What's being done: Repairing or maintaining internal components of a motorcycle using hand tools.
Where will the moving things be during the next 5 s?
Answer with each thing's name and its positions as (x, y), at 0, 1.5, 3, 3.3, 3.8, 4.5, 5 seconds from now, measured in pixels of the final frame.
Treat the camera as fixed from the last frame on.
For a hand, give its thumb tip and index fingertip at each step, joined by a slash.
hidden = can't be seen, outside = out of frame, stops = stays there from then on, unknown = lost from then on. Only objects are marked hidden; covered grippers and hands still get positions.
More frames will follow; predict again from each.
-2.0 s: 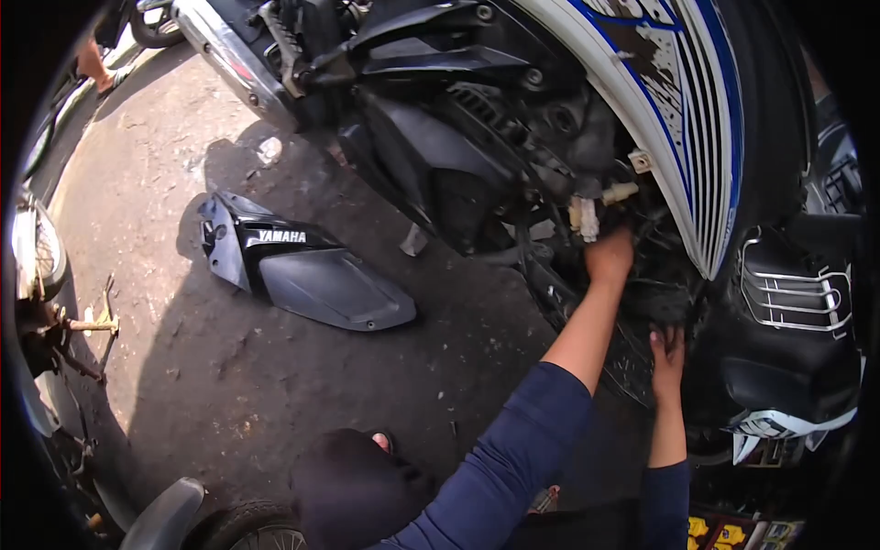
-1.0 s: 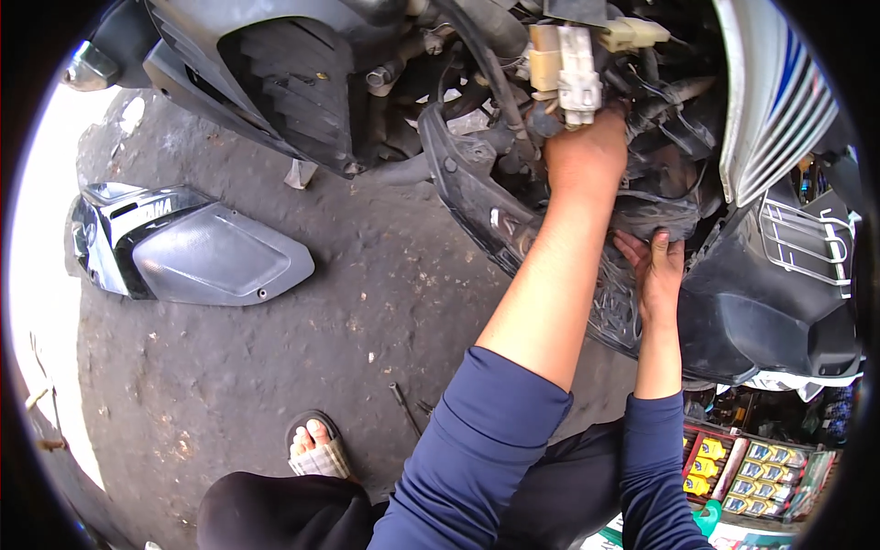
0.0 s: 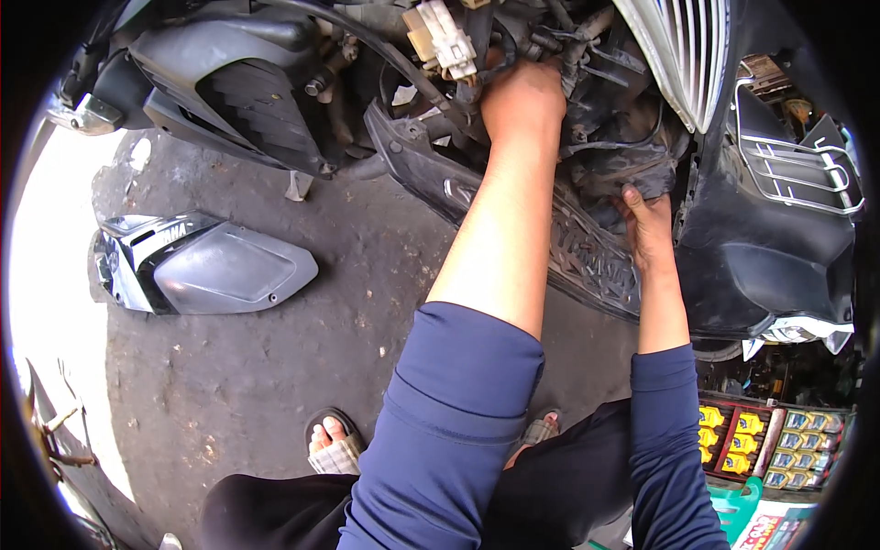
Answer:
metal T-handle socket wrench: hidden (497, 437) (582, 265) (603, 234) (611, 147) (579, 232) (515, 245)
left hand: (547, 63)/(531, 79) (556, 118)/(538, 89) (577, 84)/(551, 66) (588, 92)/(552, 71) (634, 130)/(571, 79) (562, 82)/(544, 66) (566, 82)/(564, 79)
right hand: (625, 185)/(632, 159) (479, 434)/(482, 426) (561, 304)/(534, 279) (633, 271)/(589, 237) (688, 221)/(637, 184) (599, 246)/(560, 223) (554, 237)/(516, 225)

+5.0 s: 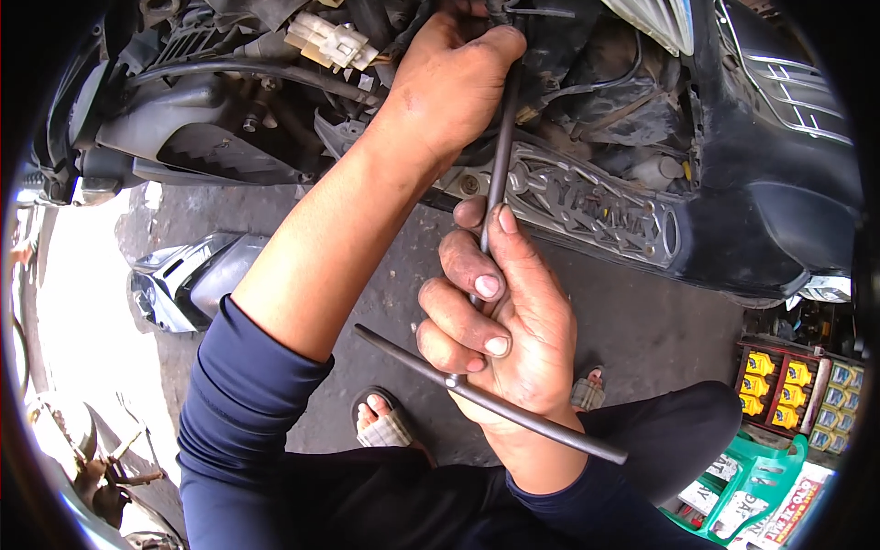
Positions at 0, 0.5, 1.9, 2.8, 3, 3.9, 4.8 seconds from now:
metal T-handle socket wrench: (490, 220) (502, 213) (533, 206) (540, 189) (485, 215) (442, 222) (513, 219)
left hand: (515, 30)/(519, 26) (528, 44)/(496, 24) (495, 247)/(441, 269) (554, 436)/(463, 410) (439, 458)/(551, 410) (517, 452)/(480, 413) (464, 425)/(559, 402)
right hand: (517, 210)/(464, 208) (529, 222)/(462, 209) (556, 198)/(503, 201) (530, 155)/(504, 172) (519, 152)/(480, 168) (494, 67)/(462, 81) (513, 45)/(476, 56)

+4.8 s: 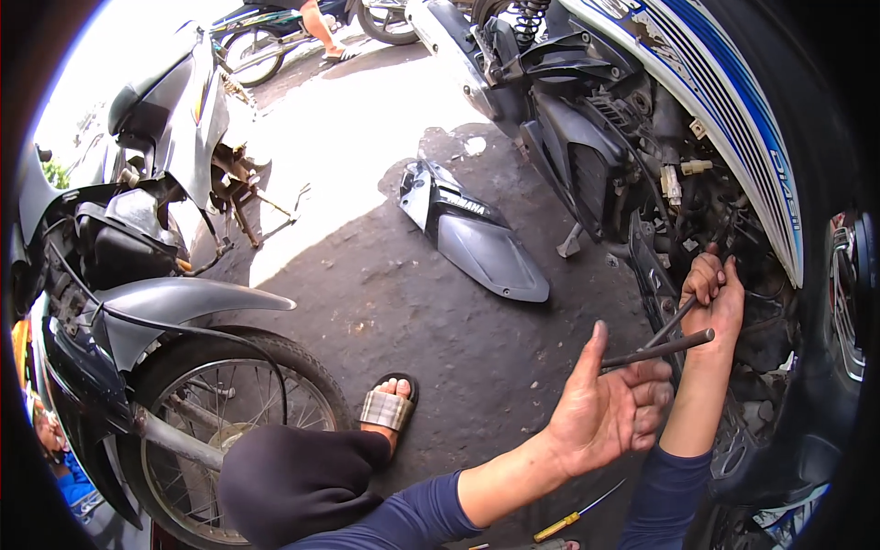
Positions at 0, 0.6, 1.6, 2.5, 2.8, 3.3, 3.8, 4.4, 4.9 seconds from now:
metal T-handle socket wrench: (685, 308) (682, 314) (690, 321) (687, 324) (683, 329) (684, 332) (677, 324) (670, 333) (686, 326)
left hand: (614, 344)/(655, 382) (644, 343)/(671, 362) (601, 372)/(603, 378) (659, 370)/(666, 326) (602, 367)/(638, 378) (638, 377)/(654, 369) (629, 409)/(648, 392) (591, 337)/(640, 383) (640, 398)/(680, 325)
right hand: (732, 251)/(714, 243) (735, 245)/(718, 244) (719, 276)/(703, 278) (725, 287)/(710, 271) (724, 287)/(711, 270) (711, 292)/(707, 272) (713, 290)/(706, 269) (723, 282)/(711, 257) (723, 282)/(708, 262)

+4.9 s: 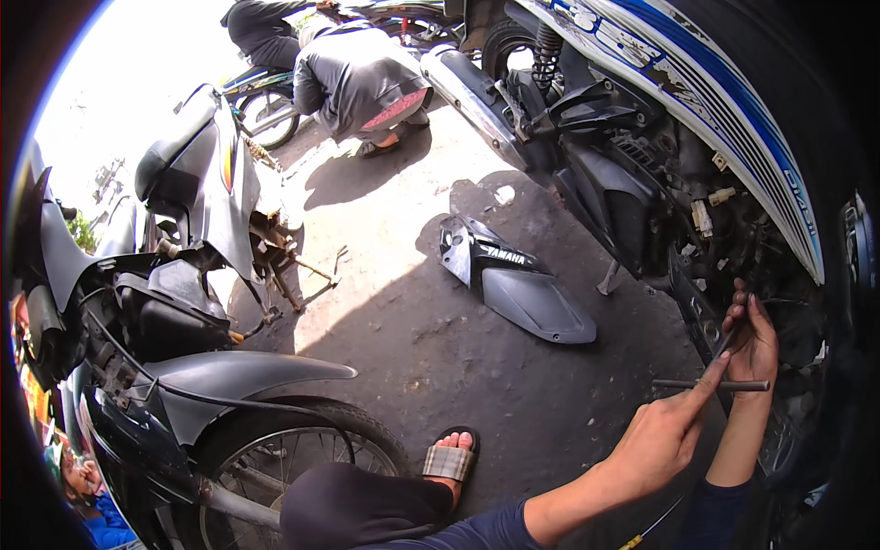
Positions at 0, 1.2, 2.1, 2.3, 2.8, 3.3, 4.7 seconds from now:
metal T-handle socket wrench: (726, 344) (729, 316) (727, 324) (729, 336) (725, 313) (705, 316) (594, 503)
left hand: (693, 416)/(721, 345) (719, 397)/(732, 345) (630, 501)/(632, 485) (696, 426)/(703, 456) (677, 356)/(702, 324) (679, 390)/(670, 373) (704, 317)/(721, 294)
right hand: (753, 294)/(738, 278) (790, 344)/(808, 358) (740, 323)/(726, 321) (746, 323)/(731, 316) (735, 309)/(723, 303) (711, 319)/(707, 321) (598, 493)/(595, 505)

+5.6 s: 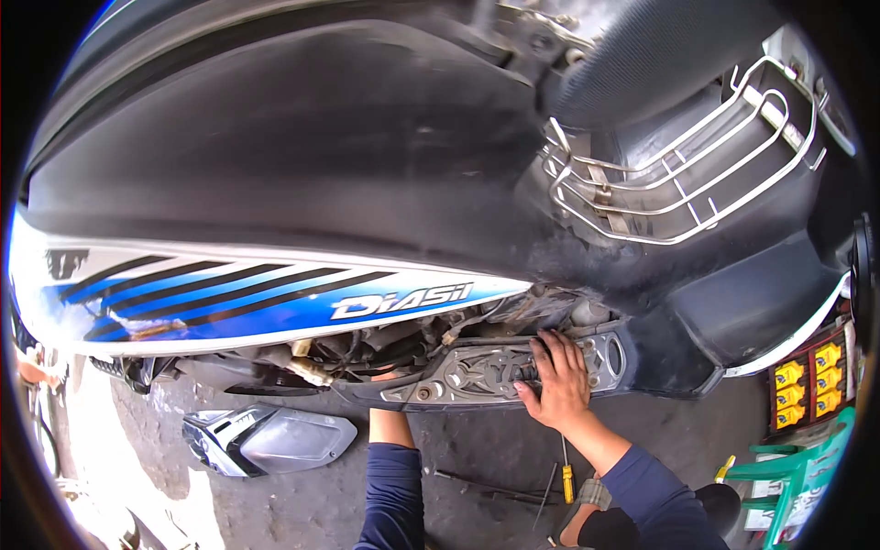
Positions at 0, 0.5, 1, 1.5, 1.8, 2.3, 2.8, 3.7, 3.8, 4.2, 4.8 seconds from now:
left hand: (364, 368)/(374, 353) (377, 352)/(378, 336) (408, 437)/(403, 431) (402, 325)/(399, 313) (368, 288)/(358, 282) (376, 287)/(367, 286) (392, 289)/(382, 280) (403, 291)/(400, 276) (402, 290)/(399, 275) (405, 285)/(403, 276) (408, 285)/(403, 272)
right hand: (519, 385)/(538, 343) (528, 381)/(540, 341) (527, 375)/(539, 336) (516, 379)/(531, 340) (522, 370)/(536, 335) (526, 369)/(538, 334) (528, 370)/(538, 334) (460, 364)/(464, 341) (459, 364)/(463, 342) (459, 360)/(462, 339) (457, 354)/(460, 340)

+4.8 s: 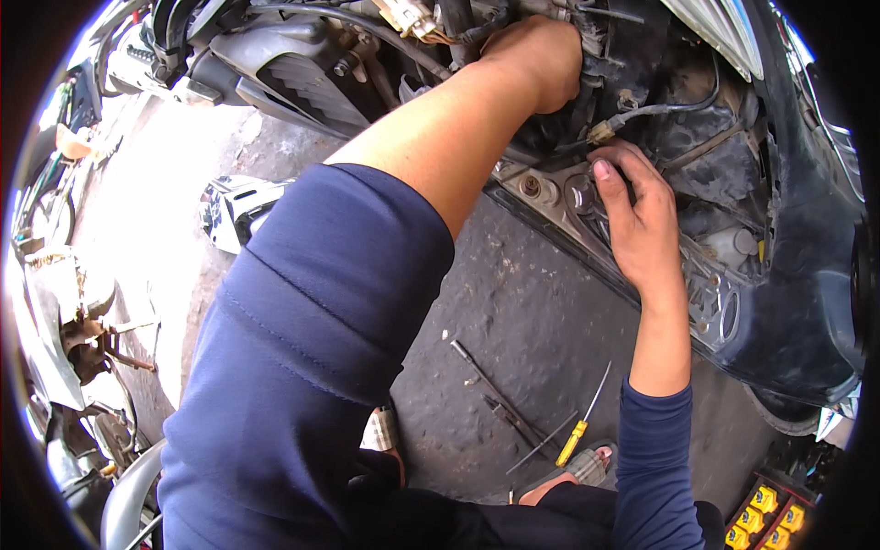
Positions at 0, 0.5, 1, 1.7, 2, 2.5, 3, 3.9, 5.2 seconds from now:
left hand: (558, 76)/(555, 66) (550, 77)/(540, 71) (556, 69)/(550, 64) (548, 62)/(547, 56) (541, 57)/(545, 54) (529, 71)/(519, 74) (519, 81)/(505, 72) (554, 71)/(577, 51) (553, 73)/(565, 46)
right hand: (599, 161)/(601, 158) (599, 152)/(599, 156) (596, 149)/(597, 155) (587, 154)/(593, 154) (580, 159)/(586, 154) (564, 177)/(577, 173) (565, 177)/(580, 172) (542, 197)/(571, 184) (541, 202)/(573, 188)

